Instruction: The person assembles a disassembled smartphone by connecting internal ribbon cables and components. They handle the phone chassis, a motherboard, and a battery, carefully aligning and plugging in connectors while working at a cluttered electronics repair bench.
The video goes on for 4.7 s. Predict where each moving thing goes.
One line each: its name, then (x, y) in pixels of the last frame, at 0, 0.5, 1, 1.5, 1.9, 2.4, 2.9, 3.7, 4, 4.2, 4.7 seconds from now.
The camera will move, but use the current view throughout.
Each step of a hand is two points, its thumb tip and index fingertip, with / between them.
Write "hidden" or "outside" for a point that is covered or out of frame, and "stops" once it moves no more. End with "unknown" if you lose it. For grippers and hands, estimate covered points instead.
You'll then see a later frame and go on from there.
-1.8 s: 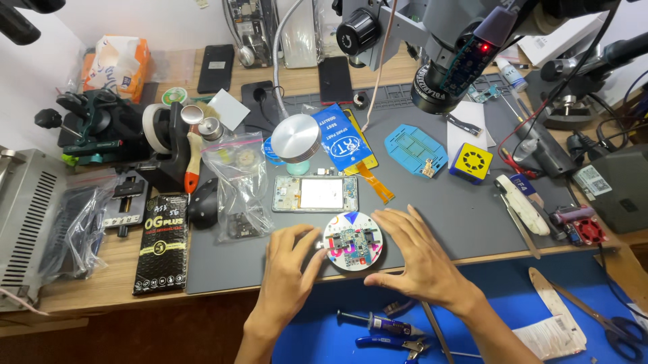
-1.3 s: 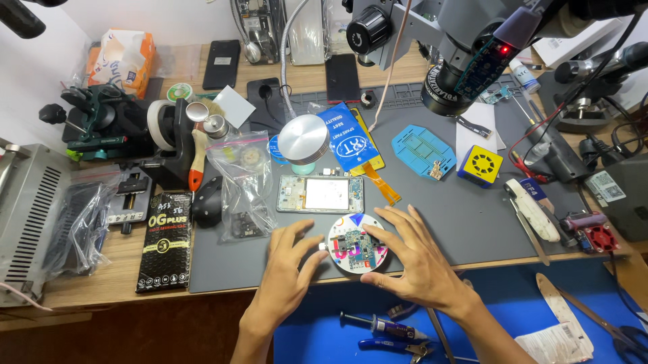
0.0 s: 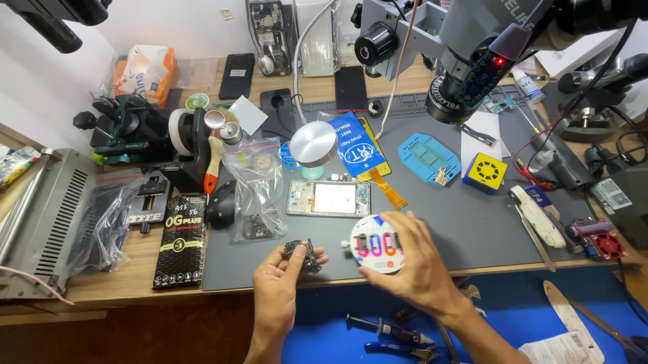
round white circuit board holder: (378, 245) (446, 219) (455, 218) stops
phone motherboard: (304, 255) (311, 244) (299, 245) stops
open phone chassis: (328, 199) (328, 199) (322, 198) (355, 244) (362, 245) stops
left hand: (302, 247)/(311, 247) (322, 244)/(316, 222) (313, 244)/(304, 222) (310, 244)/(299, 219) (314, 246)/(302, 220) (317, 244)/(306, 220) (318, 247)/(307, 223) stops
right hand: (362, 275)/(382, 216) (398, 239)/(417, 189) (331, 221)/(336, 179) (355, 274)/(368, 227) (361, 190)/(361, 177) (351, 188)/(351, 186) (368, 178)/(379, 161) (347, 170)/(344, 165) (344, 172)/(348, 173) (336, 182)/(339, 180) (333, 181)/(337, 179)

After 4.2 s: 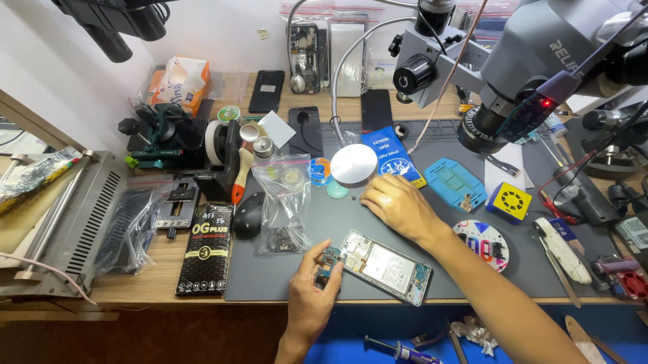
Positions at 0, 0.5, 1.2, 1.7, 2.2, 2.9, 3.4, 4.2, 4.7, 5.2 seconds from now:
phone motherboard: (327, 264) (327, 264) (321, 259) (331, 279) stops
silver gooseneck lamp: (353, 165) (353, 165) (353, 165) (353, 165) (353, 165) (353, 165) (353, 165) (297, 135) (312, 146) (312, 146)
small clear zip bag: hidden hidden hidden (353, 212) (345, 209) (362, 221) (353, 214) (377, 219) (378, 210) (338, 211)
left hand: (340, 266)/(330, 243) (341, 266)/(331, 244) (327, 254)/(320, 237) (349, 216)/(348, 213) (341, 207)/(342, 194) (356, 218)/(361, 213) (345, 212)/(347, 201) (303, 148)/(257, 142) (339, 214)/(335, 196) (353, 213)/(343, 189)
right hand: (362, 202)/(365, 200) (358, 200)/(362, 199) (370, 171)/(362, 160) (373, 200)/(366, 195) (366, 201)/(369, 195) (373, 221)/(367, 218) (363, 223)/(365, 215) (389, 218)/(389, 221) (390, 211)/(389, 215) (383, 205)/(379, 201)

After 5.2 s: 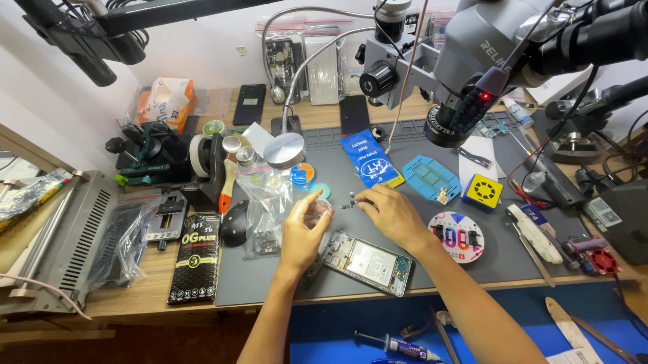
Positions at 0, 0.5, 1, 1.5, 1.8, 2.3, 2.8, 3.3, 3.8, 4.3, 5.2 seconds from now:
small clear zip bag: (319, 211) (323, 212) (319, 210) (327, 210) (324, 211) (325, 210) (326, 211) (326, 210) (326, 209) (341, 215) (360, 216)
left hand: (333, 212)/(323, 190) (342, 217)/(333, 196) (332, 211)/(328, 196) (340, 217)/(332, 198) (339, 216)/(330, 197) (340, 216)/(331, 198) (338, 216)/(330, 197) (340, 216)/(331, 197) (339, 215)/(328, 196) (338, 212)/(340, 209) (352, 202)/(353, 194)
right hand: (361, 203)/(358, 199) (351, 198)/(348, 198) (351, 201)/(350, 199) (342, 201)/(338, 198) (345, 192)/(338, 190) (339, 198)/(335, 196) (353, 197)/(352, 191) (354, 195)/(348, 187) (335, 202)/(336, 197) (344, 213)/(344, 214) (445, 257)/(453, 217)

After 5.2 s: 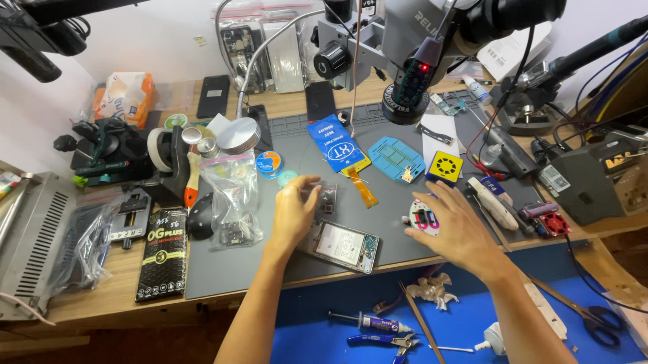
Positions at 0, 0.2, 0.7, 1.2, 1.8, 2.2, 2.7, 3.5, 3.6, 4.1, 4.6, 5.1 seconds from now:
phone motherboard: (277, 260) (277, 260) (277, 260) (272, 243) (285, 229) (287, 233) (288, 235) (293, 231) (290, 232) (290, 233) (295, 232) (298, 232)
orange and black ribbon cable: (362, 188) (362, 188) (362, 188) (361, 185) (349, 193) (342, 200) (338, 200) (328, 197) stops
left hand: (318, 187)/(320, 179) (286, 198)/(291, 186) (289, 267)/(264, 237) (280, 257)/(257, 231) (294, 244)/(273, 218) (296, 248)/(274, 222) (295, 251)/(273, 224) (294, 251)/(271, 224) (294, 251)/(271, 224) (294, 250)/(269, 224) (303, 248)/(279, 223) (307, 243)/(285, 218)
right hand: (411, 233)/(417, 195) (362, 265)/(366, 220) (362, 229)/(365, 204) (367, 196)/(377, 197) (365, 202)/(358, 203) (359, 210)/(350, 207) (355, 213)/(347, 204) (366, 204)/(353, 197) (367, 205)/(353, 198) (364, 207)/(354, 200) (360, 209)/(351, 202) (357, 205)/(351, 199)

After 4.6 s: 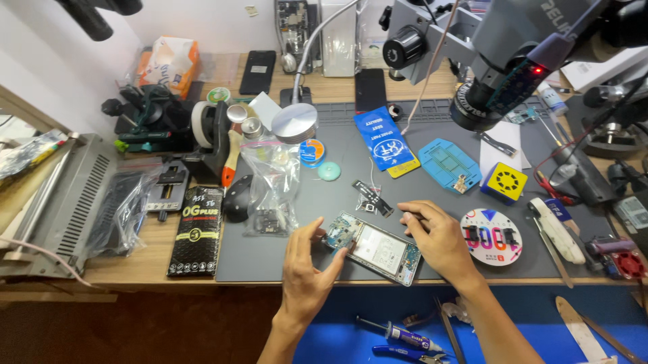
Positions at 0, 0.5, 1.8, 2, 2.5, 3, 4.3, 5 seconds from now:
phone motherboard: (339, 234) (342, 233) (340, 233) (329, 230) (352, 232) (393, 234) (378, 211) (359, 225)
open phone chassis: (378, 249) (378, 249) (378, 249) (378, 249) (378, 249) (378, 249) (351, 285) (328, 276)
left hand: (342, 250)/(321, 220) (348, 245)/(327, 215) (341, 249)/(318, 219) (333, 244)/(306, 216) (355, 250)/(336, 226) (376, 313)/(356, 290) (345, 295)/(347, 275) (318, 288)/(322, 266)
right hand: (408, 216)/(397, 207) (403, 210)/(397, 202) (424, 167)/(426, 153) (402, 206)/(398, 196) (365, 228)/(356, 219) (404, 226)/(399, 222) (401, 213)/(397, 201) (384, 227)/(376, 221)

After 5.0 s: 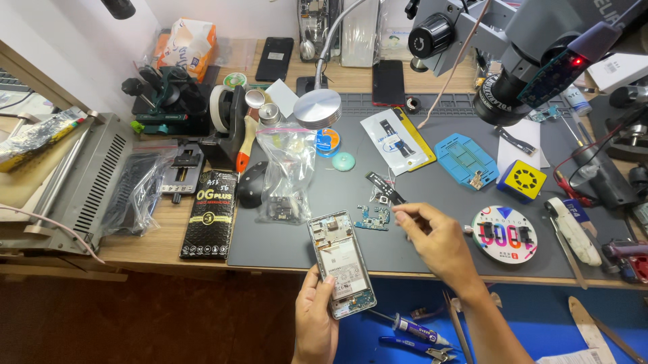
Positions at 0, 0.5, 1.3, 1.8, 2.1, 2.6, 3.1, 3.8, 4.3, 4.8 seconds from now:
open phone chassis: (341, 264) (348, 259) (429, 231) (455, 246) stops
black OG Plus box: (210, 214) (210, 214) (213, 205) (318, 256) (351, 269) (362, 281) (371, 288) (376, 319) (389, 343) (389, 343)
yellow-backed replacement screen: hidden hidden hidden hidden hidden (426, 235) (429, 242) (445, 217) (405, 253) (478, 232)
left hand: (331, 276)/(334, 255) (342, 277)/(347, 254) (231, 221)/(191, 208) (318, 286)/(282, 240) (347, 295)/(329, 252) (355, 313)/(327, 257) (364, 321)/(347, 268) (374, 358)/(355, 291) (379, 289)/(384, 274) (403, 276)/(402, 248)
right hand: (399, 218)/(392, 212) (364, 274)/(368, 240) (419, 257)/(449, 226) (387, 247)/(376, 241) (390, 262)/(388, 263) (463, 200)/(451, 211) (459, 204)/(451, 213) (504, 199)/(497, 206) (438, 213)/(422, 225) (493, 232)/(479, 216)

